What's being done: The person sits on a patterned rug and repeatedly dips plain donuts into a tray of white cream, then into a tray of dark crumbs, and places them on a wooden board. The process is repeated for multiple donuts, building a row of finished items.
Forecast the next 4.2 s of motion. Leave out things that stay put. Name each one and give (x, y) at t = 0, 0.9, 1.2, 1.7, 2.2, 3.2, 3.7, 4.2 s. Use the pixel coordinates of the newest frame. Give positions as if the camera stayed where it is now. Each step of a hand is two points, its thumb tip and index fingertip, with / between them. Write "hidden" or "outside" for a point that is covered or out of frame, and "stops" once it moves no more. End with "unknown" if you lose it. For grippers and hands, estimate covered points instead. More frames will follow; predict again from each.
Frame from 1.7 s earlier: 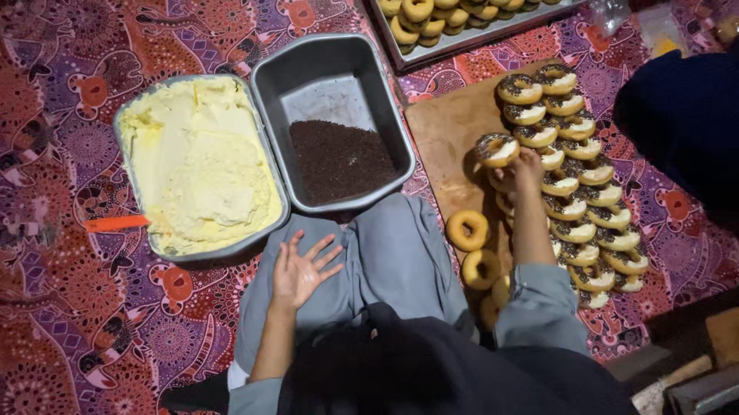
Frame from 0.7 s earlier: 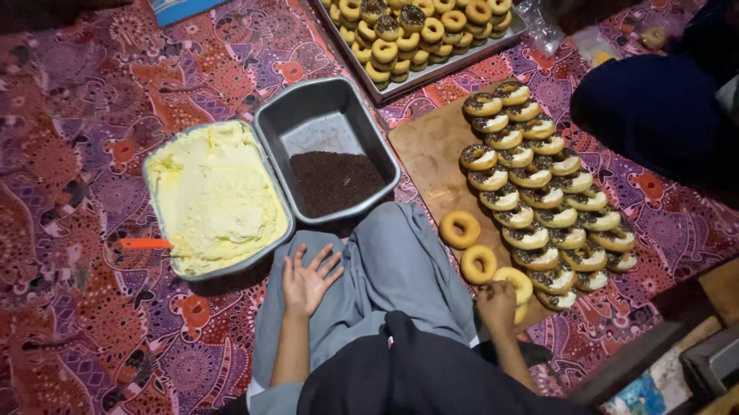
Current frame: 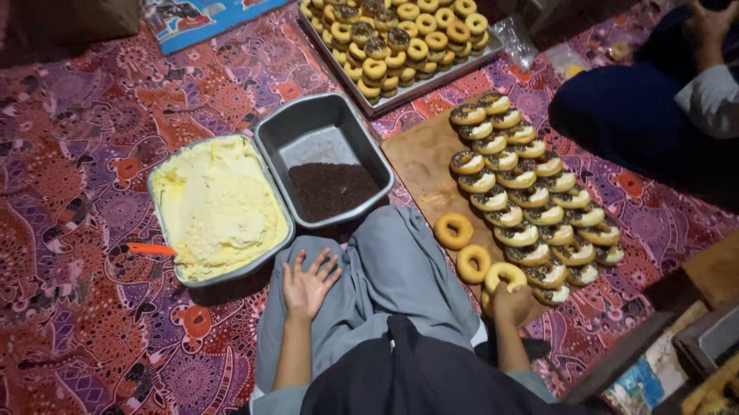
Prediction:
pale yellow ring donut: hidden (512, 294) (472, 261) (289, 264) (186, 295) (196, 248) (215, 278) (259, 257)
pale yellow ring donut: (505, 280) (490, 289) (450, 257) (282, 287) (206, 312) (226, 306) (234, 307) (246, 295)
left hand: (283, 261)/(305, 253) (284, 263)/(307, 253) (346, 270)/(355, 254) (260, 293)/(271, 278) (188, 321)/(207, 290) (199, 322)/(219, 294) (206, 318)/(228, 290) (218, 308)/(238, 280)
right hand: (502, 278)/(519, 286) (493, 289)/(525, 288) (455, 264)/(473, 252) (313, 282)/(309, 262) (237, 305)/(209, 299) (225, 263)/(212, 253) (263, 292)/(233, 272) (277, 283)/(271, 254)

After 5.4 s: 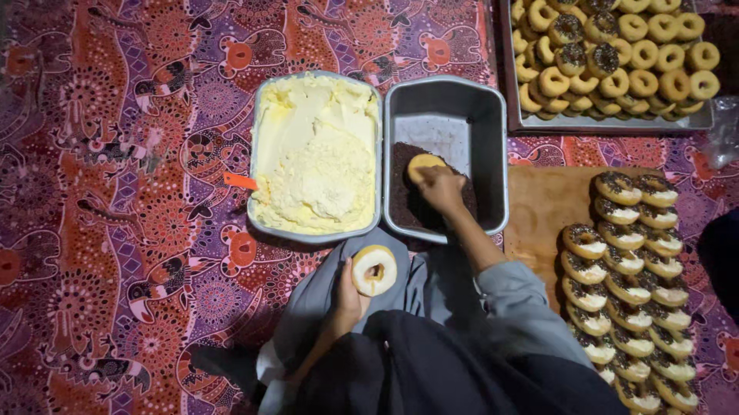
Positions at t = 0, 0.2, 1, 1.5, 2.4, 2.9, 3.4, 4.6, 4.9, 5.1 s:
pale yellow ring donut: (426, 169) (448, 188) (578, 211) stops
pale yellow ring donut: (373, 270) (369, 268) (377, 265) (427, 205) (497, 210) (573, 189) (581, 184) stops
golden brown ring donut: (533, 299) (533, 299) (533, 299) (533, 299) (533, 299) (533, 299) (533, 299) (320, 265) (291, 256) (287, 258)
golden brown ring donut: (540, 345) (540, 345) (540, 345) (540, 345) (540, 345) (540, 345) (540, 345) (323, 280) (291, 209) (263, 249)
left hand: (346, 260)/(367, 254) (341, 260)/(363, 253) (356, 253)/(383, 250) (381, 248)/(403, 251) (380, 243)/(404, 245) (375, 240)/(401, 244) (385, 243)/(412, 249) (296, 269)/(323, 250) (253, 263)/(279, 244) (249, 257)/(273, 237)
right hand: (424, 175)/(428, 164) (471, 189)/(459, 176) (607, 220)/(612, 214) (443, 195)/(435, 199) (524, 217)/(515, 207) (594, 195)/(599, 188) (574, 375)/(568, 374) (335, 282)/(339, 260) (312, 215)/(299, 200) (295, 252)/(286, 243)

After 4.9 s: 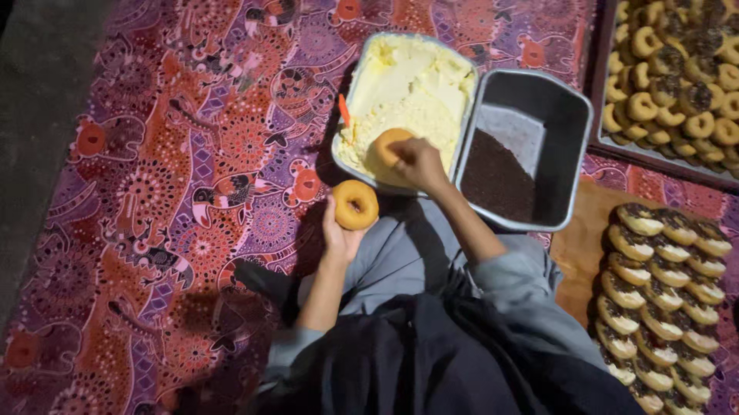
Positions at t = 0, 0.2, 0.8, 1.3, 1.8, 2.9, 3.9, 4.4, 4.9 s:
golden brown ring donut: (354, 204) (349, 206) (361, 192) (375, 200) (417, 213) (425, 231) (440, 228) (484, 216) (483, 190)
golden brown ring donut: (394, 149) (358, 178) (412, 144) (403, 210) (476, 204) (573, 295) outside outside outside
left hand: (326, 197)/(352, 188) (323, 191)/(348, 180) (334, 201)/(351, 183) (364, 206)/(379, 191) (405, 202)/(426, 195) (413, 215)/(436, 215) (429, 212)/(450, 213) (440, 220)/(456, 228) (432, 215)/(451, 220)
right hand: (396, 166)/(389, 149) (373, 196)/(368, 184) (405, 157)/(401, 145) (404, 227)/(413, 196) (453, 227)/(469, 197) (576, 316)/(576, 301) outside (523, 210)/(511, 206) (501, 192)/(502, 182)

